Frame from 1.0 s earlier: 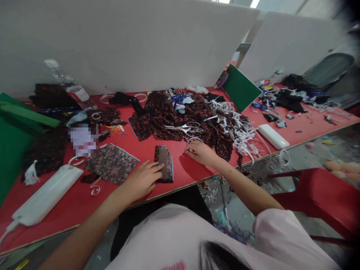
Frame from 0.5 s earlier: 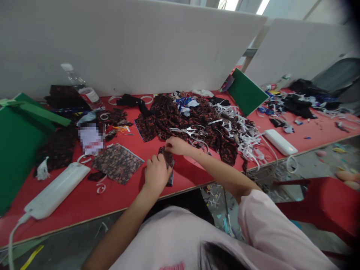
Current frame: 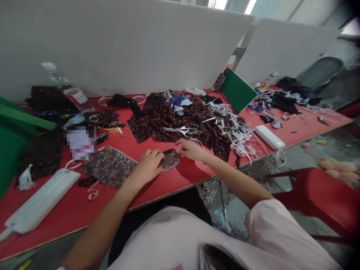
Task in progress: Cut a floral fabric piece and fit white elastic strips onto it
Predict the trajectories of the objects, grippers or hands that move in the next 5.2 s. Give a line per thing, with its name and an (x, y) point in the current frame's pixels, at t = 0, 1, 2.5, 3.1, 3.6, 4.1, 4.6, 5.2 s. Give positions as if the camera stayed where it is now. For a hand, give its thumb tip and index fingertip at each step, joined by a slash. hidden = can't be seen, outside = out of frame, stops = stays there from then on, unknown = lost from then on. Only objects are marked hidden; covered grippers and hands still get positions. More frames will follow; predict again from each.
floral fabric piece with brown card insert: (168, 159) (150, 165) (155, 163) (154, 162) (155, 163) (155, 163) (159, 162) (159, 162)
thin roll of white tape: (195, 143) (193, 146) (185, 151) (184, 151) (185, 151) (185, 152) hidden hidden
left hand: (160, 166)/(164, 160) (187, 149)/(188, 147) (140, 168)/(140, 173) (139, 168)/(139, 173) (140, 168)/(138, 173) (136, 164)/(135, 167) (143, 165)/(146, 168) (143, 166)/(146, 167)
right hand: (179, 150)/(176, 146) (200, 151)/(200, 152) (169, 159)/(167, 158) (169, 156)/(167, 157) (169, 156)/(168, 156) (169, 158)/(168, 157) (174, 155)/(174, 154) (174, 154)/(178, 154)

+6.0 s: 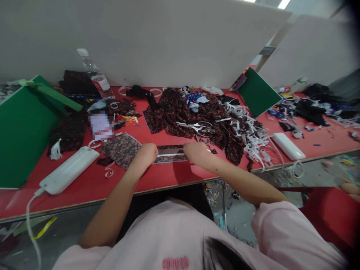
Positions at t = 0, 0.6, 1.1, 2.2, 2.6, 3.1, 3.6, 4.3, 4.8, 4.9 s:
floral fabric piece with brown card insert: (171, 154) (171, 154) (172, 154) (176, 152) (172, 157) (177, 157) (179, 158) (174, 148) (178, 151) (176, 149)
thin roll of white tape: hidden (207, 151) (206, 149) (206, 146) hidden hidden hidden (223, 126) (213, 142) (213, 142)
white tape backing strip: (171, 154) (171, 155) (171, 154) (178, 153) (172, 159) (176, 159) (179, 162) (176, 152) (180, 151) (182, 152)
left hand: (156, 155)/(157, 157) (155, 154)/(157, 157) (158, 154)/(159, 154) (180, 155)/(178, 146) (182, 154)/(183, 151) (188, 151)/(188, 149) (188, 150)/(188, 148) (174, 136)/(173, 136) (177, 140)/(177, 138) (178, 146)/(178, 140)
right hand: (192, 151)/(189, 150) (191, 150)/(188, 149) (187, 150)/(182, 149) (192, 149)/(189, 147) (194, 147)/(192, 146) (195, 145)/(196, 145) (196, 146)/(197, 146) (217, 134)/(217, 134) (180, 140)/(179, 141) (181, 140)/(180, 142)

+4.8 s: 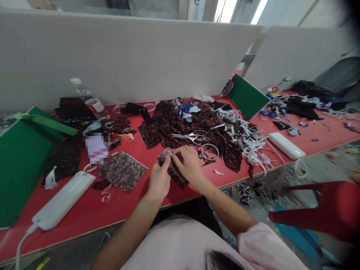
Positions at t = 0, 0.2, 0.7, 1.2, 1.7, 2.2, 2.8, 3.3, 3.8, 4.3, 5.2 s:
floral fabric piece with brown card insert: (173, 167) (171, 165) (168, 165) (165, 164) stops
white tape backing strip: (175, 167) (177, 168) (173, 164) (165, 159) (164, 161) (165, 162) (164, 162) (164, 163) (165, 162) stops
left hand: (171, 156)/(171, 153) (172, 162)/(172, 155) (166, 162)/(167, 156) (167, 164)/(169, 159) (166, 166)/(166, 157) (167, 167)/(168, 157) (168, 167)/(170, 160) (167, 168)/(169, 160) (167, 168)/(170, 160) (168, 167)/(169, 158) (166, 169)/(164, 154)
right hand: (174, 155)/(174, 155) (175, 155)/(175, 157) (174, 156)/(173, 156) (170, 157)/(170, 158) (168, 157)/(169, 160) (169, 159)/(169, 160) stops

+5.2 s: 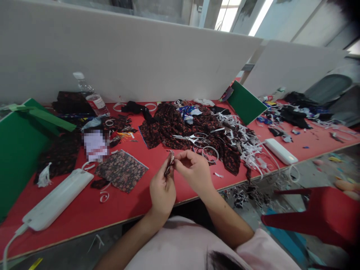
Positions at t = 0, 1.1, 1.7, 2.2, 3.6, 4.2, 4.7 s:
floral fabric piece with brown card insert: (169, 165) (170, 165) (171, 165) (167, 162) (167, 166) (176, 172) (175, 170)
white tape backing strip: (172, 160) hidden hidden (181, 162) hidden hidden hidden
left hand: (171, 169)/(170, 154) (172, 170)/(171, 154) (175, 168)/(174, 156) (162, 153)/(160, 150) (174, 155)/(177, 152) (159, 163)/(160, 163) (155, 178)/(158, 178)
right hand: (176, 161)/(175, 163) (177, 163)/(175, 163) (179, 162)/(179, 165) (192, 161)/(193, 163) unknown

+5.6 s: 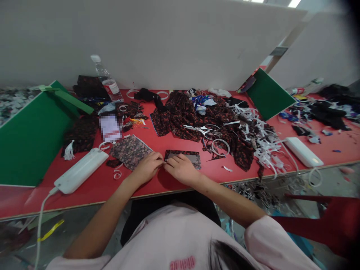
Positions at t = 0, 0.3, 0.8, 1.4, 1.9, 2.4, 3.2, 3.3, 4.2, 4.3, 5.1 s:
left hand: (162, 164)/(165, 167) (163, 165)/(167, 166) (165, 166)/(166, 167) (167, 161)/(167, 164) (167, 158)/(168, 161) (168, 155)/(168, 157) (172, 164)/(173, 163) (172, 166)/(176, 160) (174, 165)/(180, 157) stops
right hand: (168, 168)/(167, 167) (168, 166)/(169, 166) (170, 168)/(171, 165) (185, 163)/(186, 162) (185, 157)/(186, 157) (185, 157)/(185, 157) (185, 156)/(186, 157) (185, 157)/(186, 157) (193, 163)/(195, 161) (195, 160)/(195, 160) (196, 156)/(195, 157)

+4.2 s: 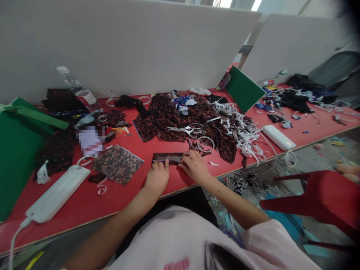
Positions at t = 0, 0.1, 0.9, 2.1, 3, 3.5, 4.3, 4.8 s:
floral fabric piece with brown card insert: (170, 159) (169, 159) (169, 159) (170, 158) (171, 163) (170, 171) stops
thin roll of white tape: (206, 144) (206, 144) (206, 144) (206, 144) (200, 140) (205, 143) (204, 133) (189, 136)
left hand: (162, 169)/(167, 160) (162, 169)/(167, 160) (162, 169)/(167, 160) (154, 172)/(159, 163) (175, 166)/(172, 157) (175, 167)/(175, 168) (204, 152)/(203, 152) (183, 139)/(183, 140)
right hand: (180, 164)/(182, 162) (181, 161)/(182, 161) (183, 157)/(182, 158) (183, 174)/(179, 161) (193, 146)/(190, 146) (206, 150)/(206, 151) (210, 140)/(208, 142) (195, 142)/(193, 142)

